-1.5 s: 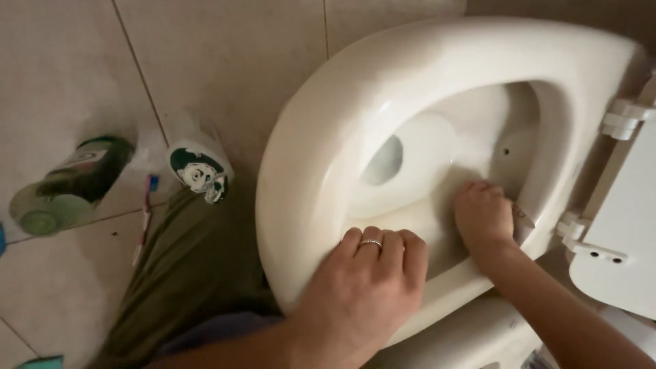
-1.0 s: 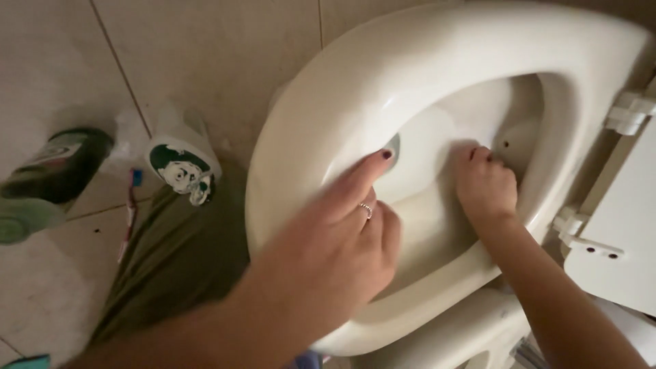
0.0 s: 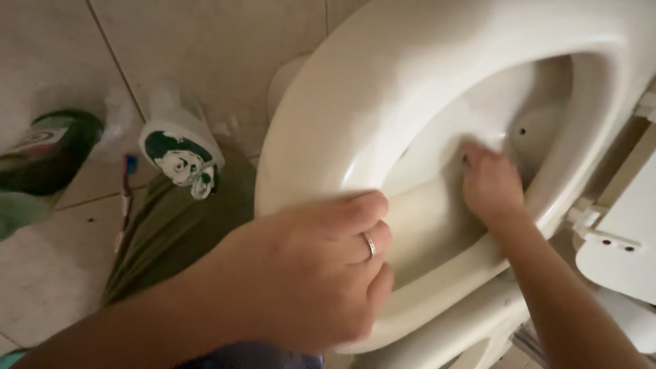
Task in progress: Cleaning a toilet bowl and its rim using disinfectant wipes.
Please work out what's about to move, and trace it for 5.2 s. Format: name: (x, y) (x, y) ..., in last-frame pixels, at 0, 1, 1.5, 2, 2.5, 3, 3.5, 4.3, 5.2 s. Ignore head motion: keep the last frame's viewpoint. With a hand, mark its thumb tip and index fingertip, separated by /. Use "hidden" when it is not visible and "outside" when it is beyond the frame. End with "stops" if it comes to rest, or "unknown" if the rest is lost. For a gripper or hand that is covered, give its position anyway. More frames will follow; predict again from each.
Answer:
white folded wipe: (464, 160) (463, 170) (457, 153) (472, 147) hidden hidden hidden (451, 205) (498, 282)
left hand: (356, 298)/(339, 273) (354, 294)/(334, 271) (356, 295)/(329, 274) (353, 303)/(325, 285) (347, 304)/(322, 275) (353, 294)/(326, 275) (362, 319)/(352, 283) (394, 267)/(374, 262) (455, 109)/(473, 97)
right hand: (475, 166)/(466, 154) (471, 155)/(474, 154) (468, 151)/(473, 149) (474, 151)/(478, 151) (492, 147)/(501, 143) (497, 140)/(501, 145) (465, 150)/(471, 150) (481, 199)/(474, 199) (537, 292)/(529, 284)

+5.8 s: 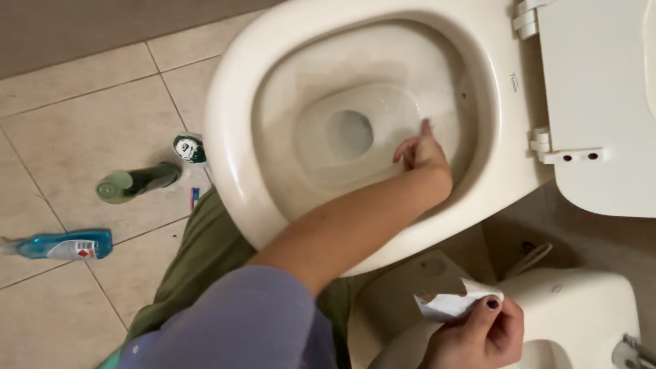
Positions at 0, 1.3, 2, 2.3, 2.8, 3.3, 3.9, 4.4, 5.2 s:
white folded wipe: (453, 301) (435, 171) hidden hidden hidden hidden (449, 170) (455, 127) (450, 152)
left hand: (397, 158)/(408, 149) (436, 173)/(432, 169) (455, 167)/(461, 162) (457, 164)/(461, 162) (460, 170)/(461, 165) (457, 158)/(457, 153) (440, 154)/(449, 148) (444, 134)/(451, 129) (442, 142)/(449, 134)
right hand: (492, 297)/(481, 293) (473, 205)/(469, 204) (474, 190)/(470, 195) (478, 183)/(472, 187) (480, 177)/(474, 178) (479, 172)/(471, 174) (484, 175)/(471, 170) (486, 180)/(473, 172) (482, 180)/(469, 170)

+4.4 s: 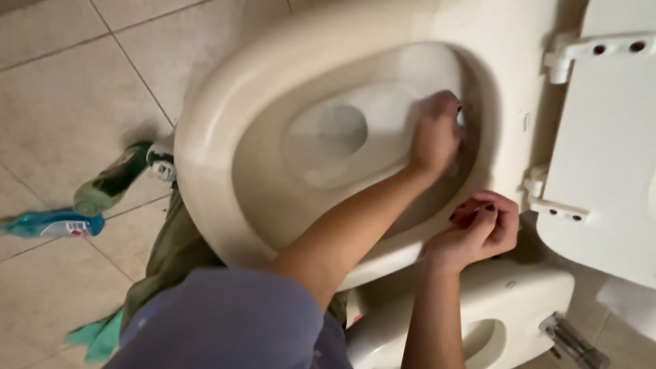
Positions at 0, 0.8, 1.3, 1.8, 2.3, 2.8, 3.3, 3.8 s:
white folded wipe: (460, 119) (452, 148) (470, 105) (462, 118) (470, 105) (459, 126) (469, 99) hidden
left hand: (447, 126)/(455, 121) (445, 137)/(453, 128) (460, 103)/(468, 92) (456, 105)/(463, 97) (460, 97)/(471, 83) (452, 119)/(467, 109) (461, 95)/(475, 81) (460, 84)/(470, 61)
right hand: (488, 206)/(476, 195) (485, 205)/(473, 193) (484, 208)/(472, 198) (486, 200)/(477, 190) (485, 196)/(474, 190) (486, 191)/(476, 184) (484, 187)/(473, 181) (478, 182)/(466, 176)

